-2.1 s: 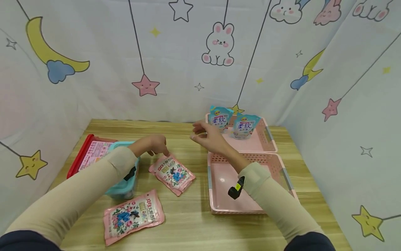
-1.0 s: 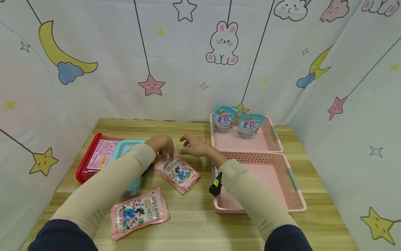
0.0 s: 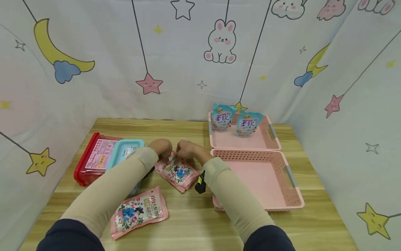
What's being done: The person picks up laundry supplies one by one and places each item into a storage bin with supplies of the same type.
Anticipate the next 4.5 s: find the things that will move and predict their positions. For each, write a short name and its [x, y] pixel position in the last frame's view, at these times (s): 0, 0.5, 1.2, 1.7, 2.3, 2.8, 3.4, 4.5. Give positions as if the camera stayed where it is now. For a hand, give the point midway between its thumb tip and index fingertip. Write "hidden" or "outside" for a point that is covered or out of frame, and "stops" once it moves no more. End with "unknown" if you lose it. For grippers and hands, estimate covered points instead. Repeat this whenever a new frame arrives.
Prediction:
pink detergent pouch: [177, 173] [177, 172] [177, 171] [178, 167] [181, 159] [181, 150] [184, 146] [192, 132]
left hand: [163, 161] [162, 161] [166, 157] [168, 151] [177, 140] [179, 134] [184, 132] [181, 125]
right hand: [176, 156] [174, 155] [176, 156] [176, 152] [184, 143] [185, 137] [190, 137] [200, 127]

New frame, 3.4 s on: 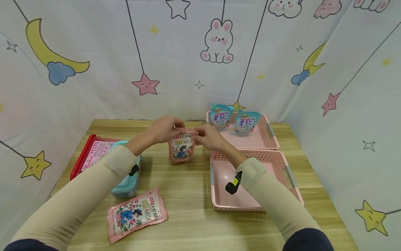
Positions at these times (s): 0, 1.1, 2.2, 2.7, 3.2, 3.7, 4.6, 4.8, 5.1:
pink detergent pouch: [182, 146] [190, 133] [205, 113] [217, 113] [228, 117] [241, 121] [254, 132] stops
left hand: [182, 132] [178, 126] [195, 103] [205, 102] [216, 108] [227, 113] [243, 128] stops
right hand: [188, 137] [197, 127] [214, 104] [224, 102] [236, 106] [248, 112] [260, 126] stops

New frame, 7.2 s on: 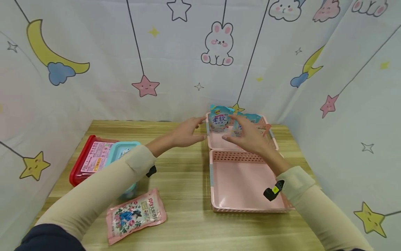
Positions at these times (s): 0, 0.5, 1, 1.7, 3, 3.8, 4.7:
pink detergent pouch: [136, 216] [136, 216] [136, 216] [136, 216] [138, 215] [149, 206] [158, 196]
left hand: [203, 126] [191, 142] [179, 164] [166, 182] [152, 195] [163, 188] [168, 181]
right hand: [223, 126] [211, 134] [197, 147] [176, 168] [160, 208] [165, 203] [167, 196]

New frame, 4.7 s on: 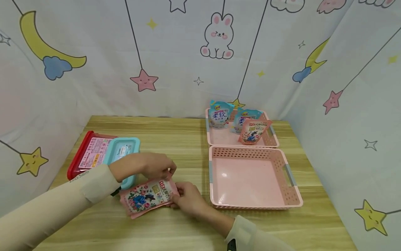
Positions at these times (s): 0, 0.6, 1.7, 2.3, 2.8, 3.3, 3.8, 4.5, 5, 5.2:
pink detergent pouch: [148, 196] [155, 187] [174, 167] [185, 147] [193, 127] [204, 111] [217, 109] [223, 119] [222, 126] [222, 128]
left hand: [167, 178] [166, 167] [171, 152] [175, 137] [183, 120] [193, 103] [203, 101] [214, 113] [212, 123] [213, 123]
right hand: [165, 193] [168, 182] [181, 165] [195, 143] [204, 120] [213, 102] [224, 97] [230, 110] [229, 116] [229, 118]

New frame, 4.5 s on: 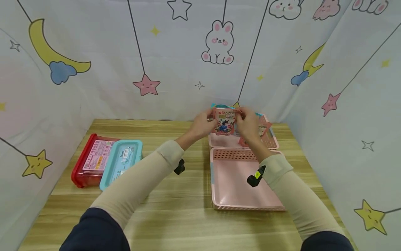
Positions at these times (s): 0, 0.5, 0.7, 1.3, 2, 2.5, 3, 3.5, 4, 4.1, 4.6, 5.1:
pink detergent pouch: [224, 121] [223, 128] [223, 129] stops
left hand: [215, 116] [213, 126] [214, 126] [212, 118] [212, 114] [203, 111] [184, 111] [165, 113] [136, 123] [131, 125] [118, 138] [116, 149]
right hand: [231, 112] [230, 118] [230, 120] [229, 120] [225, 114] [219, 112] [207, 115] [190, 122] [180, 124] [177, 125] [160, 133] [150, 143]

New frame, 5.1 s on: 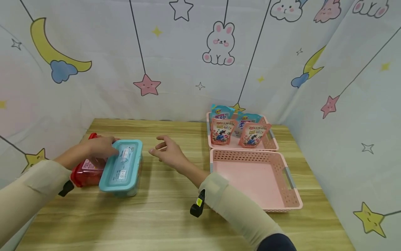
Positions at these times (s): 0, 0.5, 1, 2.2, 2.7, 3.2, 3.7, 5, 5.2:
plastic box with light blue lid: [122, 165] [122, 165] [123, 165] [123, 165] [126, 165] [136, 162] [153, 150] [195, 136] [201, 136]
left hand: [116, 149] [116, 150] [118, 150] [119, 148] [122, 149] [128, 145] [142, 134] [179, 126] [186, 127]
right hand: [151, 143] [141, 153] [136, 158] [136, 160] [139, 161] [148, 157] [165, 145] [205, 132] [210, 132]

